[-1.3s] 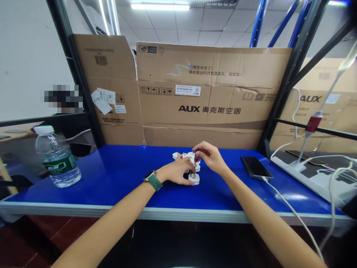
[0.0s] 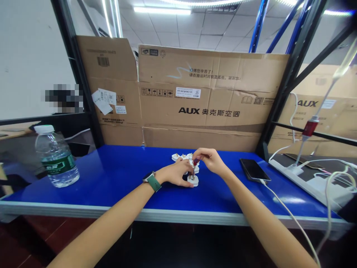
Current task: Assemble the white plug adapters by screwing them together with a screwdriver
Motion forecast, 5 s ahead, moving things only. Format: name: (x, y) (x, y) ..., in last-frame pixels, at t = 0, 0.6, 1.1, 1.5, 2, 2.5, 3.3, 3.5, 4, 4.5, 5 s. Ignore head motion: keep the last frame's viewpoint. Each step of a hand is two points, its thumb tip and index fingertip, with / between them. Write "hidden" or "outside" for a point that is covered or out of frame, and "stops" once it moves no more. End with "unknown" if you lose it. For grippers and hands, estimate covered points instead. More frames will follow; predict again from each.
red-handled screwdriver: (195, 164) (194, 164) (193, 163) (195, 163) (197, 162) (199, 159) (195, 163) (195, 164) (199, 157) hidden hidden
left hand: (193, 189)/(192, 179) (193, 190)/(194, 180) (193, 189)/(194, 178) (194, 189)/(194, 179) (194, 189)/(193, 179) (194, 189)/(193, 179) (195, 190)/(193, 179) (195, 189)/(193, 179) (197, 178)/(193, 172) (186, 174)/(184, 175) (188, 183)/(185, 178)
right hand: (196, 157)/(193, 160) (196, 153)/(192, 152) (196, 157)/(188, 153) (196, 156)/(191, 151) (196, 155)/(192, 149) (198, 153)/(198, 147) (194, 158)/(193, 151) (195, 157)/(194, 150) (200, 149)/(203, 143) unknown

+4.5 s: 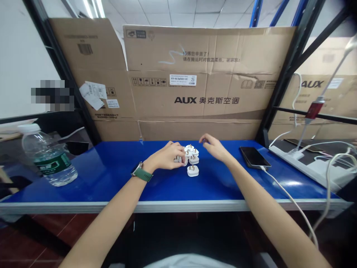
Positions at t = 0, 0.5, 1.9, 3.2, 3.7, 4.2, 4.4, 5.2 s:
white plug base with pins: (193, 170) (192, 170) (169, 144) hidden hidden (145, 154) stops
white plug cover: (193, 173) (192, 173) (207, 148) hidden hidden hidden hidden hidden
white plug cover: hidden hidden (194, 162) (196, 164) (195, 165) (194, 170) stops
left hand: (185, 166)/(183, 166) (188, 174)/(184, 169) (172, 146)/(169, 141) (154, 155)/(152, 152) (160, 147)/(156, 144) (193, 172)/(194, 161) (194, 174)/(192, 165) (194, 172)/(191, 167)

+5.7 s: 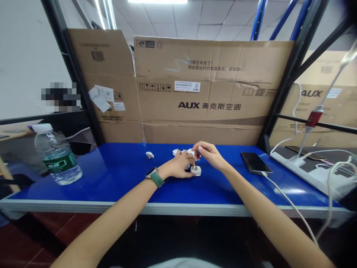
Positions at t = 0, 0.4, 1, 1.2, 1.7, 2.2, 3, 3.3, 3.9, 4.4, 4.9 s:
red-handled screwdriver: (196, 156) (197, 155) (197, 156) (196, 155) (195, 157) (197, 156) (197, 155) (197, 155) (198, 155) (202, 154) (203, 157)
right hand: (198, 147)/(193, 151) (195, 149)/(190, 146) (196, 148)/(189, 147) (196, 147)/(190, 146) (195, 149)/(189, 145) (195, 150)/(191, 145) (195, 147)/(191, 146) (197, 148)/(190, 144) (197, 147)/(194, 143) (204, 144)/(202, 141) (210, 142)/(212, 142)

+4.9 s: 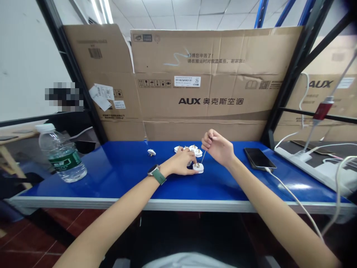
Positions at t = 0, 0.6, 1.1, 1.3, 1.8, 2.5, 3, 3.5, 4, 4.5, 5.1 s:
white plug base with pins: (198, 167) (198, 167) (197, 167) (198, 167) (198, 168) (196, 168) (196, 165) (191, 167) (189, 162) (188, 151) (186, 149)
white plug cover: (199, 170) (198, 170) (198, 171) (198, 171) (198, 171) (197, 172) (195, 168) (190, 164) (188, 159) (189, 149) (192, 150)
left hand: (199, 173)/(196, 167) (200, 173)/(197, 167) (200, 173)/(196, 167) (199, 173)/(196, 167) (199, 173)/(196, 167) (198, 174)/(195, 166) (196, 170)/(194, 163) (190, 169)/(190, 153) (190, 172)/(185, 157) (192, 155)/(192, 147) (196, 156)/(191, 146)
right hand: (211, 138)/(212, 139) (203, 145)/(205, 145) (202, 140)/(203, 146) (199, 141)/(195, 144) (198, 144)/(194, 138) (205, 143)/(204, 136) (199, 164)/(199, 164) (197, 165)/(195, 162) (195, 161)/(196, 158) (194, 151)/(195, 150) (193, 153)/(194, 144)

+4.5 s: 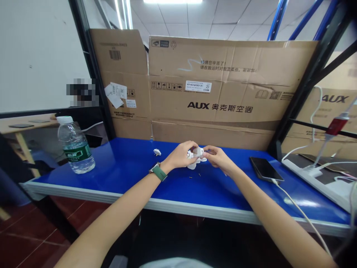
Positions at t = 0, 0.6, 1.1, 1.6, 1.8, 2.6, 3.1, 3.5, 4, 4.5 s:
red-handled screwdriver: hidden hidden hidden hidden hidden (217, 168) (216, 167) (205, 160) (200, 165) (198, 163)
white plug base with pins: (198, 153) (197, 152) (175, 147) (157, 154) (150, 156) stops
white plug cover: (199, 151) (202, 153) (210, 166) (218, 165) stops
white plug adapter: hidden hidden (182, 163) (182, 163) (182, 163) (188, 180) (193, 174) (191, 176) (195, 179) (195, 179)
left hand: (198, 158)/(199, 150) (203, 159)/(198, 150) (177, 149)/(176, 148) (167, 153)/(165, 152) (177, 150)/(174, 151) (183, 186)/(186, 178) (190, 182)/(193, 172) (190, 185)/(190, 175) (194, 189)/(193, 177) (194, 189)/(194, 177)
right hand: (201, 154)/(202, 154) (200, 156)/(201, 148) (209, 168)/(207, 163) (212, 156)/(209, 156) (211, 154)/(206, 154) (221, 137)/(218, 145) (216, 143)/(216, 148) (216, 147)/(221, 147) (202, 158)/(208, 154) (198, 158)/(196, 145)

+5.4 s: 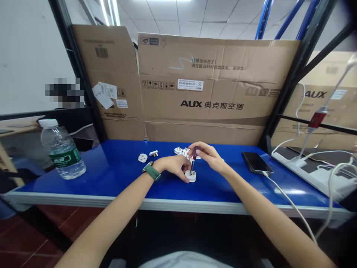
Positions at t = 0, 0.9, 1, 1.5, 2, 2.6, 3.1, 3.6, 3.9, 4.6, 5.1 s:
white plug adapter: (191, 176) (191, 177) (190, 177) (190, 176) (191, 177) (190, 176) (190, 177) (189, 172) (190, 161) hidden hidden
left hand: (188, 185)/(188, 175) (189, 186)/(187, 175) (189, 186)/(187, 175) (189, 186)/(187, 175) (189, 186)/(187, 175) (190, 186)/(186, 175) (190, 186)/(187, 175) (188, 180)/(184, 170) (187, 167)/(188, 160) (196, 187)/(184, 175) (197, 183)/(198, 177)
right hand: (196, 152)/(189, 149) (196, 150)/(189, 141) (196, 152)/(190, 140) (196, 154)/(188, 144) (196, 153)/(190, 148) (197, 152)/(193, 151) (198, 150)/(194, 149) (200, 149)/(196, 151) (193, 158)/(195, 162) (201, 150)/(203, 155) (200, 150)/(202, 155)

